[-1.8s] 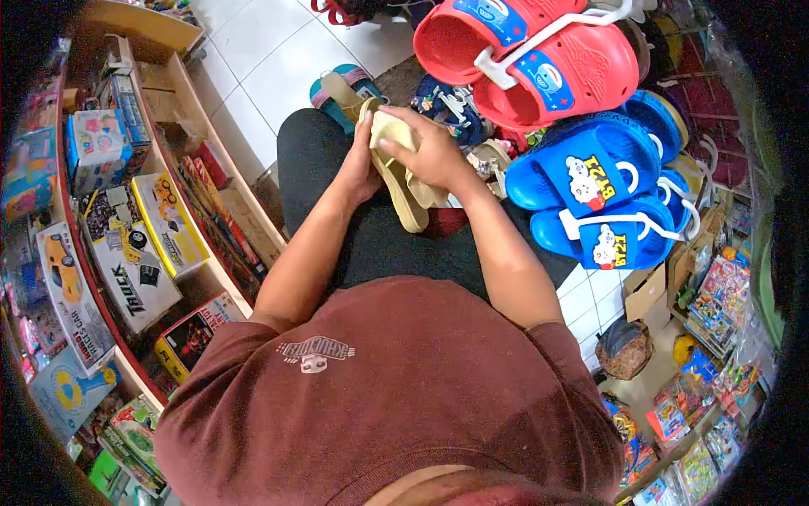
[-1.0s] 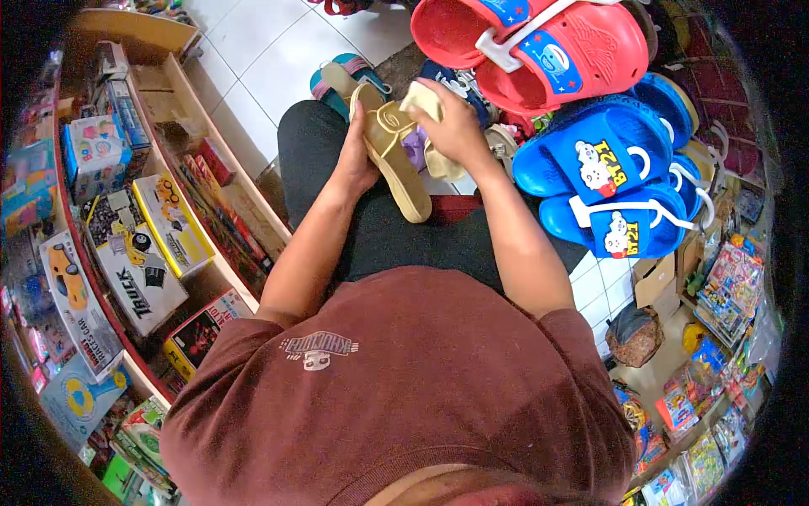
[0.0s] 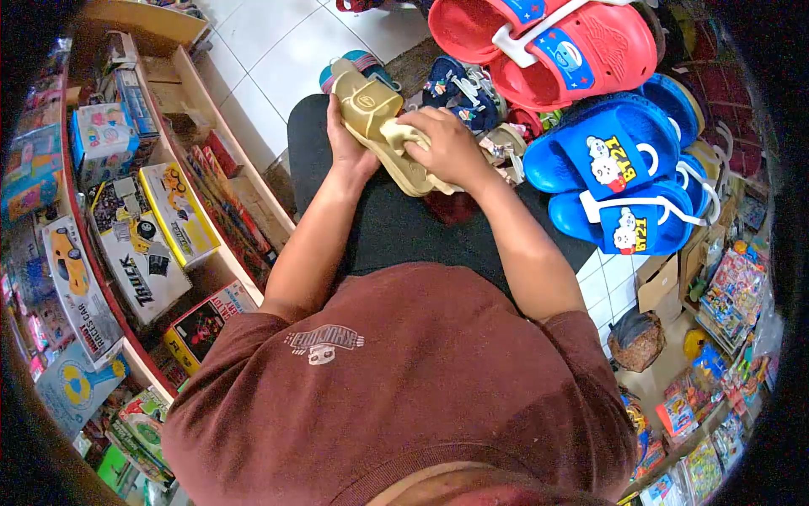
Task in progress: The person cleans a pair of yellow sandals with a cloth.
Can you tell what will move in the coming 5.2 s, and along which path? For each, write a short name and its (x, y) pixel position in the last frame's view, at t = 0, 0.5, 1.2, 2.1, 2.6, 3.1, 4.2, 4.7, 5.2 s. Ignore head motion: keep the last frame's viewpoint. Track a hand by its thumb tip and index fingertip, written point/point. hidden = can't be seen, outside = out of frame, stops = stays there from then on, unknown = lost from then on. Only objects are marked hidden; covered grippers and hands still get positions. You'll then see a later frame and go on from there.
yellow slide sandal: (383, 137) (381, 131) (380, 123) (375, 134) (398, 143) (398, 142) (390, 136) (403, 144) (366, 116)
pale yellow cloth: (407, 143) (406, 147) (397, 150) (400, 149) (411, 134) (413, 136) (407, 119) (441, 92) (415, 128)
left hand: (332, 95)/(372, 82) (331, 96)/(375, 83) (336, 94)/(381, 84) (329, 105)/(367, 87) (355, 94)/(398, 91) (356, 92)/(392, 86) (382, 96)/(400, 95) (409, 115)/(415, 113) (354, 93)/(384, 95)
right hand: (411, 143)/(405, 123) (394, 140)/(397, 107) (386, 137)/(394, 106) (397, 153)/(385, 117) (398, 144)/(407, 119) (400, 145)/(404, 121) (402, 133)/(407, 92) (426, 96)/(451, 61) (401, 136)/(402, 107)

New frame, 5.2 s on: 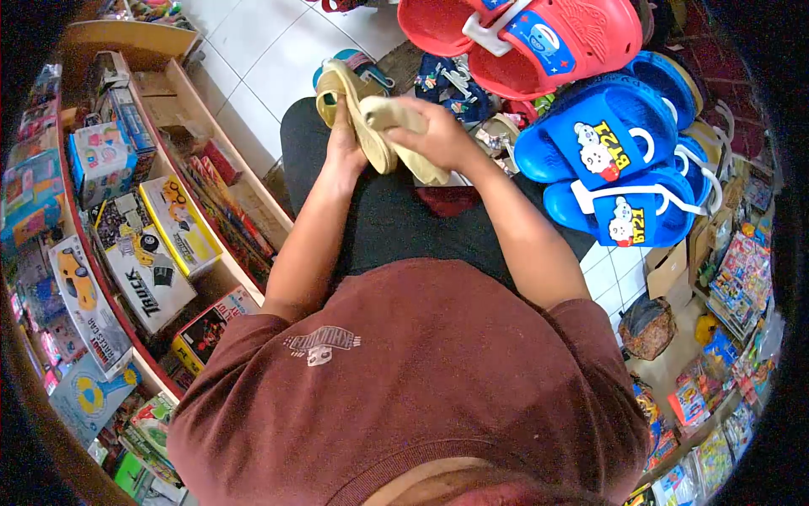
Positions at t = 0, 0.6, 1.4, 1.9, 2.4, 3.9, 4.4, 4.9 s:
yellow slide sandal: (354, 116) (385, 113) (379, 110) (355, 105) (379, 102) (375, 111) (388, 122) (374, 110)
pale yellow cloth: (399, 126) (424, 110) (404, 120) (401, 146) (410, 122) (410, 116) (411, 93) (366, 127)
left hand: (341, 95)/(371, 94) (395, 111)/(382, 85) (362, 94)/(390, 91) (325, 95)/(367, 81) (353, 95)/(390, 90) (355, 90)/(392, 91) (373, 89)/(381, 75) (365, 102)/(370, 83)
right hand: (385, 136)/(386, 106) (419, 92)/(410, 89) (397, 130)/(397, 89) (390, 148)/(389, 120) (402, 115)/(406, 98) (398, 121)/(396, 97) (402, 107)/(409, 65) (379, 144)/(354, 120)

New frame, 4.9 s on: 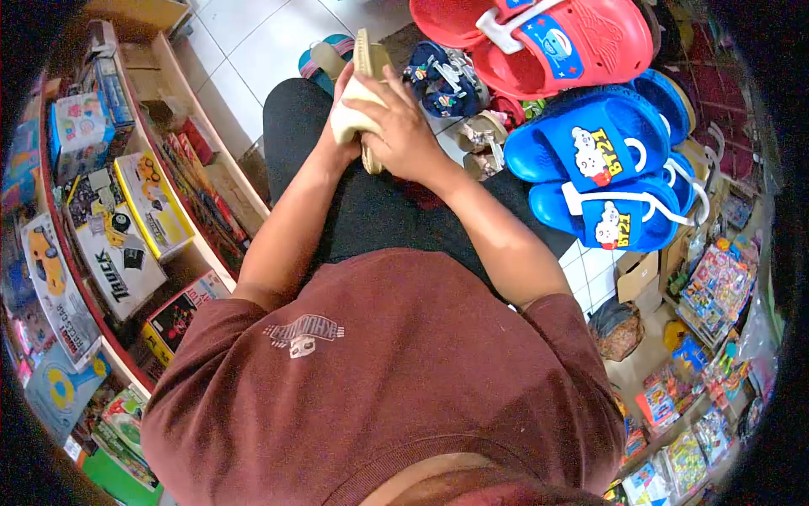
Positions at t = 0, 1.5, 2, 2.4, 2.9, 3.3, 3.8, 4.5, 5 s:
yellow slide sandal: (365, 95) (365, 94) (373, 119) (333, 89) (376, 126) (346, 103) (359, 110) (374, 111) (374, 115)
pale yellow cloth: (358, 111) (415, 98) (367, 76) (362, 135) (407, 82) (364, 178) (392, 110) (401, 149) (403, 160)
left hand: (358, 86)/(364, 67) (350, 85)/(386, 87) (367, 82)/(378, 75) (346, 86)/(378, 90) (390, 91)/(401, 102) (362, 78)/(384, 86) (368, 89)/(382, 94) (380, 92)/(398, 95) (379, 96)/(398, 98)
right hand: (369, 129)/(347, 102) (438, 70)/(410, 66) (379, 105)/(370, 68) (378, 150)/(348, 122) (407, 89)/(415, 56) (368, 184)/(349, 163) (392, 110)/(381, 76) (388, 143)/(371, 122) (380, 156)/(358, 138)

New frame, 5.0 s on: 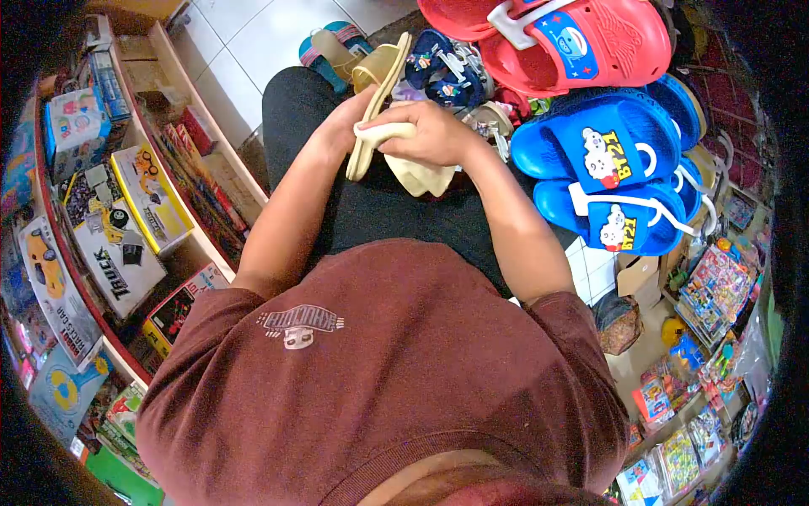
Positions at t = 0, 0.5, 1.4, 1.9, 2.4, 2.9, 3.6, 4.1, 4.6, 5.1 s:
yellow slide sandal: (377, 105) (369, 95) (362, 96) (367, 101) (358, 112) (348, 107) (349, 109) (353, 105) (367, 106) (369, 133)
pale yellow cloth: (407, 153) (402, 164) (384, 145) (398, 97) (378, 87) (377, 88) (375, 75) (343, 117) (324, 151) (378, 88)
left hand: (382, 86)/(401, 88) (374, 76)/(399, 82) (370, 75)/(391, 82) (377, 75)/(401, 74) (358, 71)/(393, 63) (334, 66)/(371, 51) (347, 67)/(386, 53) (345, 73)/(380, 56) (358, 73)/(390, 68) (394, 78)/(406, 66)
right hand: (383, 149)/(360, 131) (381, 162)/(368, 138) (367, 138)/(352, 109) (392, 88)/(404, 49) (368, 111)/(374, 64) (383, 102)/(373, 65) (378, 99)/(364, 60) (349, 142)/(318, 121) (340, 174)/(299, 173) (392, 107)/(369, 80)

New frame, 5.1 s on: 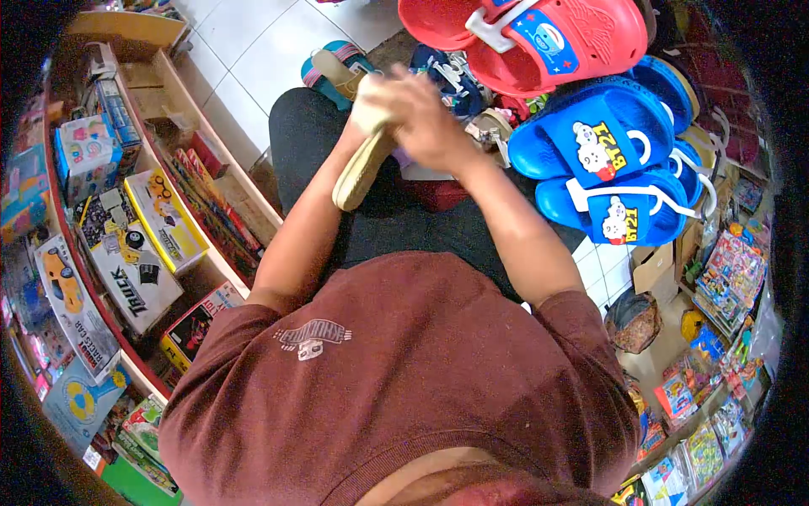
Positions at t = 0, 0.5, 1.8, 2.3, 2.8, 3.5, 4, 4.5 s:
yellow slide sandal: (372, 148) (378, 146) (399, 132) (381, 148) (373, 124) (370, 111) (372, 109) (339, 110)
pale yellow cloth: (374, 104) (404, 80) (407, 112) (395, 129) (413, 103) (392, 137) (386, 132) (386, 158)
left hand: (391, 93)/(402, 80) (396, 98)/(403, 93) (384, 94)/(402, 93) (368, 88)/(391, 91) (326, 82)/(362, 68) (329, 80)/(367, 71) (331, 78)/(363, 69) (275, 96)/(304, 66)
right hand: (390, 121)/(365, 97) (417, 89)/(403, 57) (403, 93)/(391, 84) (393, 103)/(378, 105) (414, 88)/(420, 71) (383, 124)/(386, 100) (381, 114)/(378, 95) (388, 160)/(368, 141)

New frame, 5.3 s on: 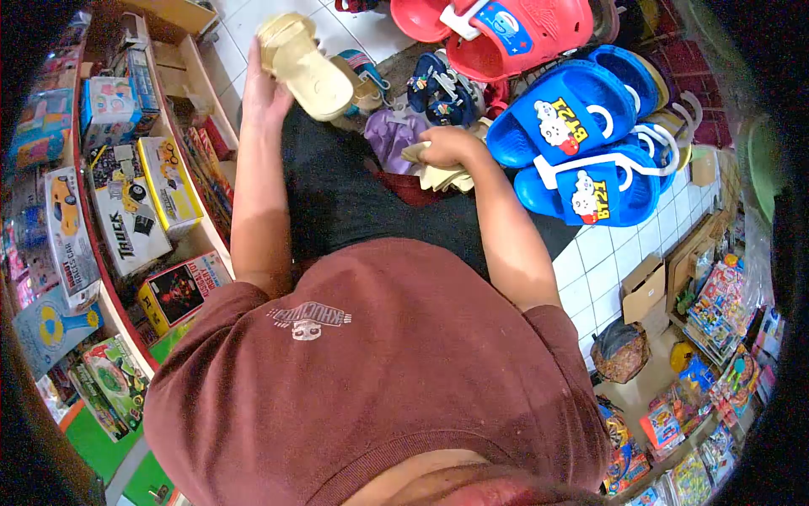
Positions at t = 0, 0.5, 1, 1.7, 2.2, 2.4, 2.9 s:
yellow slide sandal: (305, 68) (386, 91) (390, 86) (399, 86) (397, 97) (395, 105) (395, 119)
pale yellow cloth: (436, 166) (427, 145) (410, 156) (422, 110) (419, 82) (413, 87) (424, 96)
left hand: (272, 44)/(291, 26) (386, 79)/(390, 69) (390, 61)/(396, 58) (402, 87)/(401, 74) (411, 102)/(411, 90) (397, 114)/(395, 103) (386, 116)/(390, 109)
right hand: (416, 158)/(421, 149) (414, 124)/(426, 120) (394, 148)/(390, 137) (415, 101)/(419, 82) (421, 91)/(415, 69) (419, 97)/(409, 78) (427, 101)/(424, 82)

